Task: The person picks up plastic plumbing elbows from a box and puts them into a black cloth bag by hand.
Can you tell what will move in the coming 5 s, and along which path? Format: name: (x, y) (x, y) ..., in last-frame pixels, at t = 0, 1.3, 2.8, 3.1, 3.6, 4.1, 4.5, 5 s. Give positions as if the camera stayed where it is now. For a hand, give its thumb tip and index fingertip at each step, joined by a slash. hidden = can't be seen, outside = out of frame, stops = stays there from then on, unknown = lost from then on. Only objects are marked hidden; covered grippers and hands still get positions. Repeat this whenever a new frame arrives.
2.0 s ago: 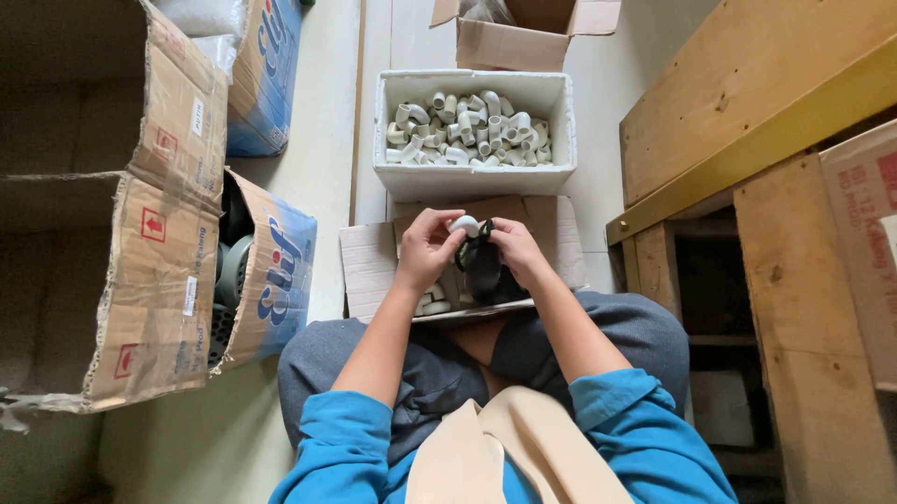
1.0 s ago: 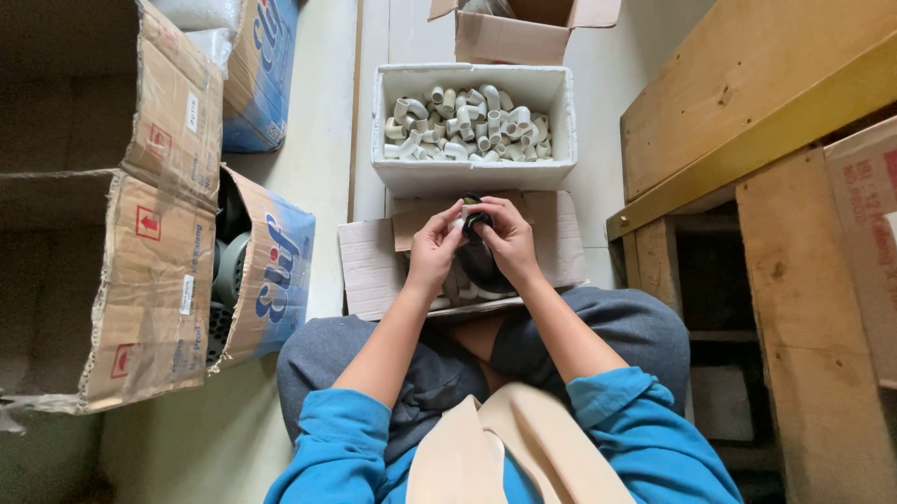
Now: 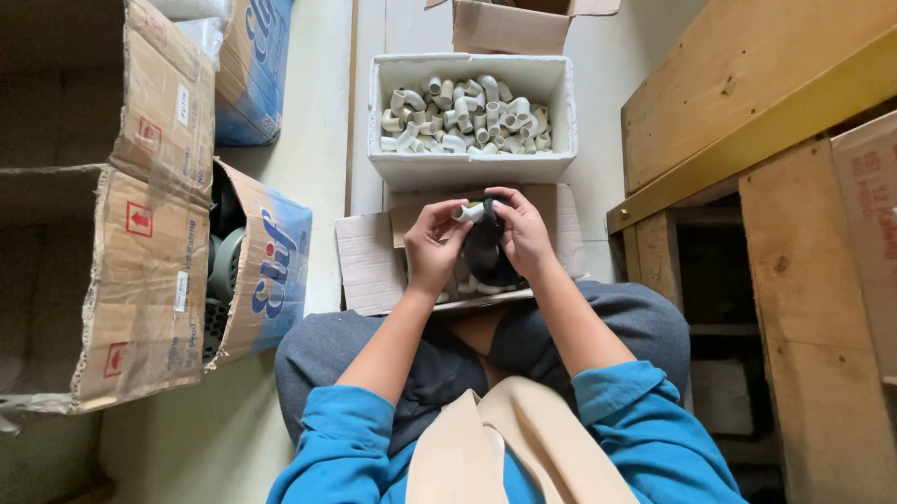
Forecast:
black cloth bag: (485, 248) (516, 214) (477, 232) (479, 229) (507, 223) (500, 224) (495, 233) (475, 224)
cream plastic elbow: hidden hidden hidden hidden hidden hidden (445, 265) (461, 211)
left hand: (471, 222)/(461, 202) (493, 219)/(497, 181) (454, 213)/(462, 204) (442, 215)/(446, 186) (434, 286)/(434, 278) (434, 277)/(435, 276) (445, 267)/(436, 261) (459, 215)/(453, 215)
right hand: (494, 204)/(490, 189) (536, 198)/(529, 173) (498, 216)/(487, 198) (530, 192)/(509, 202) (512, 206)/(511, 206) (501, 205)/(505, 203) (501, 204)/(501, 204) (498, 206)/(483, 195)

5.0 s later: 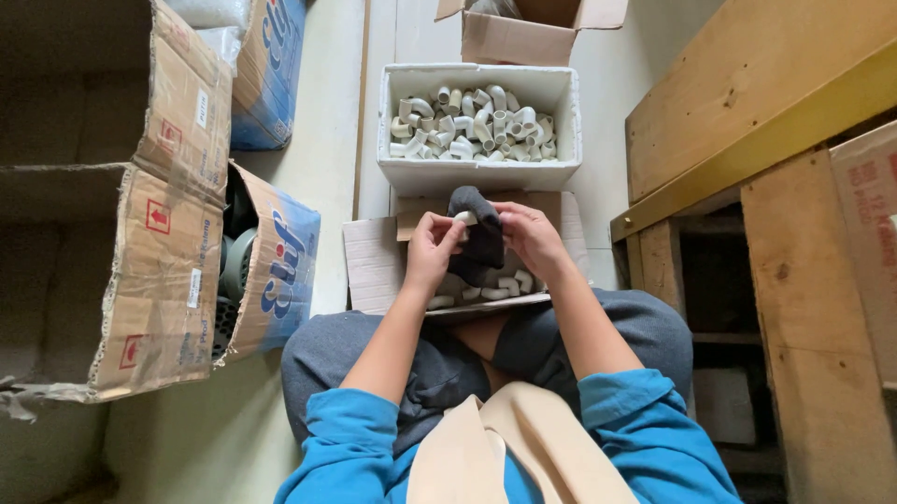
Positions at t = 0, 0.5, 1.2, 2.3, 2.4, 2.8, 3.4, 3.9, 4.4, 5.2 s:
black cloth bag: (478, 232) (469, 247) (481, 241) (480, 234) (473, 237) (484, 252) (480, 260) (482, 252) (493, 265) (510, 247)
cream plastic elbow: (464, 220) (451, 245) (469, 220) (465, 217) (459, 218) (469, 228) (475, 232) (465, 222) (447, 141) hidden
left hand: (462, 223)/(456, 223) (453, 231)/(457, 240) (465, 231)/(461, 206) (472, 227)/(456, 213) (464, 232)/(458, 214) (476, 234)/(470, 217) (477, 244)/(476, 214) (463, 229)/(458, 200) (441, 142)/(432, 125) (442, 279)/(441, 276)
right hand: (500, 215)/(486, 204) (467, 248)/(466, 213) (487, 222)/(488, 203) (486, 213)/(485, 206) (473, 228)/(480, 210) (487, 222)/(497, 210) (489, 228)/(493, 224) (489, 231)/(496, 217) (493, 248)/(495, 236) (514, 242)/(519, 205)

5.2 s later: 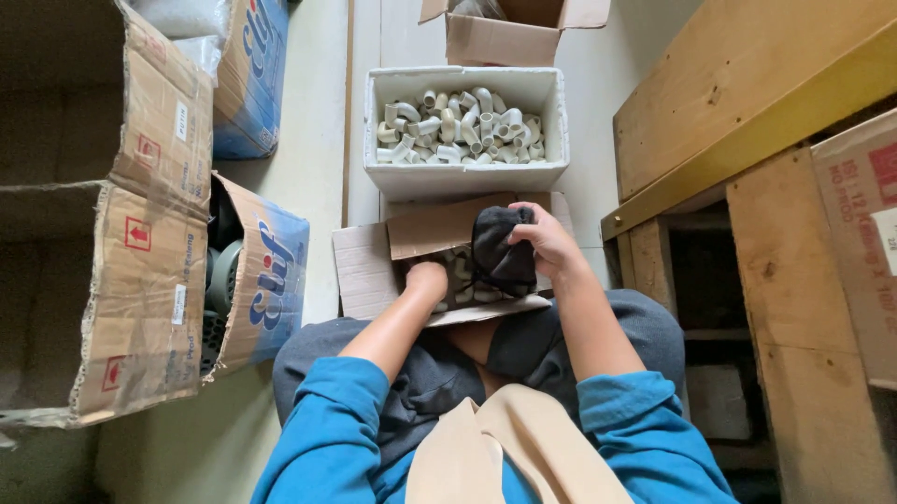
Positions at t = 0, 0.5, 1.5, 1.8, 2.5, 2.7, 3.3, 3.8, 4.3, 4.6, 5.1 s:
black cloth bag: (502, 249) (496, 248) (471, 248) (470, 254) (487, 253) (467, 251) (458, 246) (469, 251) (474, 255) (463, 266) (492, 274)
white plastic elbow: hidden (461, 275) (455, 231) (450, 246) (466, 225) (460, 227) (439, 230) (439, 221) (454, 242) (446, 239) (447, 238)
left hand: (436, 282)/(435, 279) (470, 277)/(467, 274) (445, 221)/(449, 238) (451, 233)/(457, 252) (470, 234)/(465, 233) (459, 236)/(453, 232) (450, 228)/(445, 222) (449, 228)/(443, 207) (459, 244)/(447, 236) (448, 250)/(442, 217) (482, 259)/(490, 256)
right hand: (505, 244)/(509, 207) (506, 241)/(502, 209) (489, 235)/(471, 205) (462, 251)/(458, 221) (489, 209)/(485, 210) (476, 235)/(473, 210) (457, 246)/(450, 214) (471, 225)/(469, 211) (472, 219)/(472, 221) (454, 240)/(455, 227) (481, 239)/(478, 244)

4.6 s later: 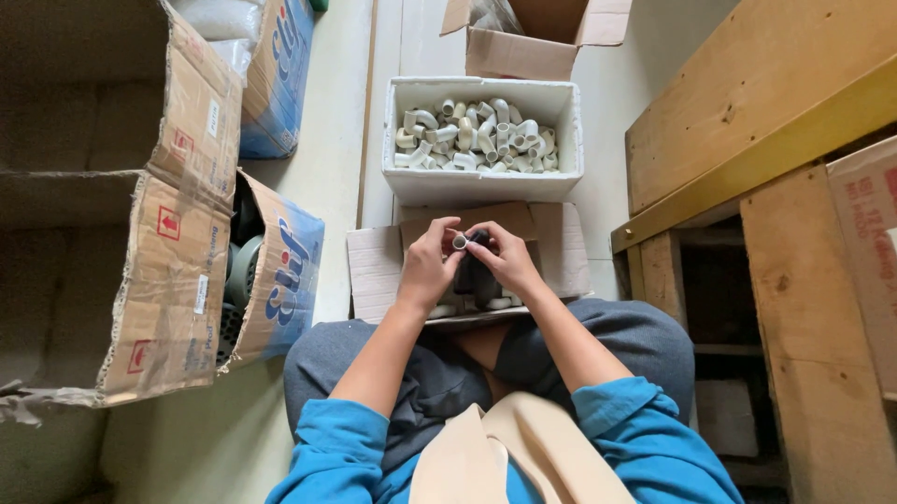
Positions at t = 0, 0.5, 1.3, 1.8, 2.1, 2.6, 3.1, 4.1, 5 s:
black cloth bag: (475, 270) (503, 280) (482, 262) (486, 267) (495, 259) (513, 251) (497, 249) (475, 270) (468, 267)
white plastic elbow: (460, 242) (460, 242) (461, 241) (442, 187) (451, 133) hidden hidden hidden hidden
white plastic elbow: hidden hidden hidden hidden hidden hidden (463, 281) (463, 246) (462, 239)
left hand: (461, 253)/(457, 220) (496, 262)/(504, 259) (466, 245)/(468, 227) (445, 189)/(435, 176) (468, 151)/(433, 109) (447, 304)/(445, 299) (470, 295)/(463, 267) (467, 253)/(474, 238) (466, 240)/(467, 232)
right hand: (467, 244)/(468, 231) (493, 245)/(490, 249) (485, 242)/(478, 221) (487, 245)/(484, 241) (504, 234)/(494, 229) (512, 248)/(515, 213) (508, 235)/(504, 215) (472, 243)/(471, 225) (471, 234)/(473, 231)

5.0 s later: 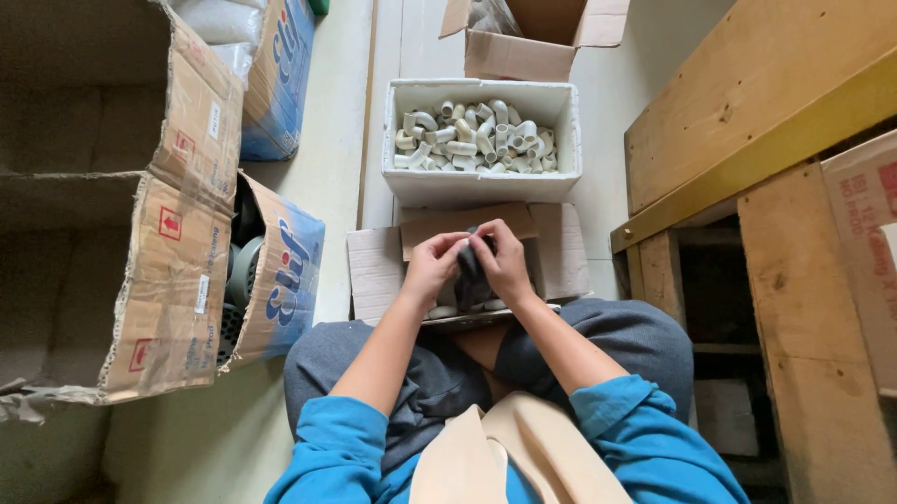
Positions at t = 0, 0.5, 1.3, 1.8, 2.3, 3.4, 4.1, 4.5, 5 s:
black cloth bag: (471, 269) (471, 261) (481, 262) (477, 255) (475, 260) (486, 253) (495, 254) (496, 263) (485, 262)
left hand: (469, 242)/(470, 234) (459, 231)/(460, 217) (465, 232)/(458, 219) (463, 236)/(462, 230) (469, 244)/(464, 248) (479, 255)/(479, 240) (471, 247)/(462, 228) (476, 252)/(472, 236) (472, 252)/(466, 239)
right hand: (474, 236)/(476, 233) (481, 241)/(478, 219) (490, 239)/(492, 219) (470, 238)/(469, 217) (470, 258)/(463, 228) (481, 229)/(482, 220) (495, 227)/(492, 210) (493, 240)/(487, 227) (494, 235)/(487, 222)

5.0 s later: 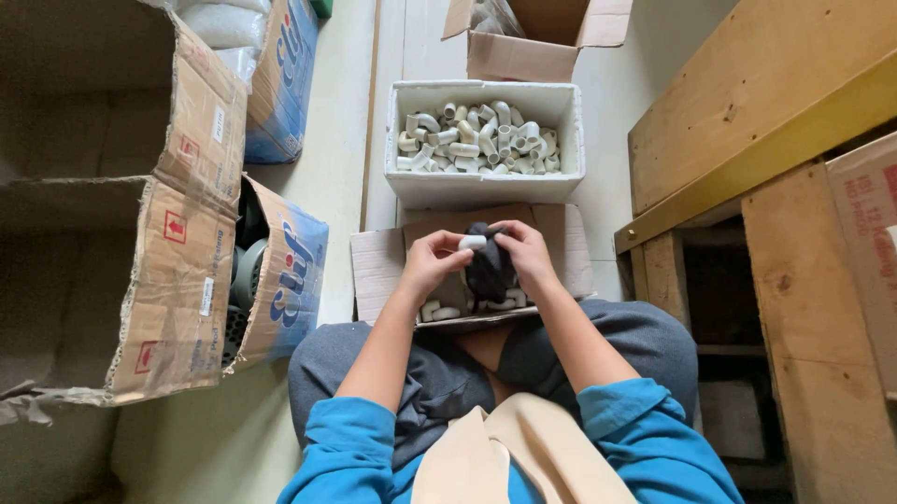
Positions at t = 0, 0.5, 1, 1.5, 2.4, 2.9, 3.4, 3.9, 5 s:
black cloth bag: (488, 263) (487, 267) (493, 269) (522, 243) (481, 261) (483, 276) (489, 256) (499, 270) (539, 260)
white plastic elbow: hidden hidden hidden hidden (464, 239) (487, 239) (470, 243) (487, 245) hidden
left hand: (474, 254)/(468, 240) (472, 247)/(469, 232) (471, 165)/(437, 129) (485, 314)/(493, 291) (472, 238)/(465, 241) (482, 243)/(485, 229) (472, 240)/(455, 220) (497, 255)/(488, 237) (468, 297)/(461, 266)
right hand: (496, 237)/(490, 224) (489, 231)/(483, 227) (477, 260)/(493, 235) (536, 229)/(537, 205) (485, 261)/(473, 225) (485, 252)/(484, 240) (500, 231)/(489, 210) (520, 222)/(501, 216) (544, 258)/(540, 225)

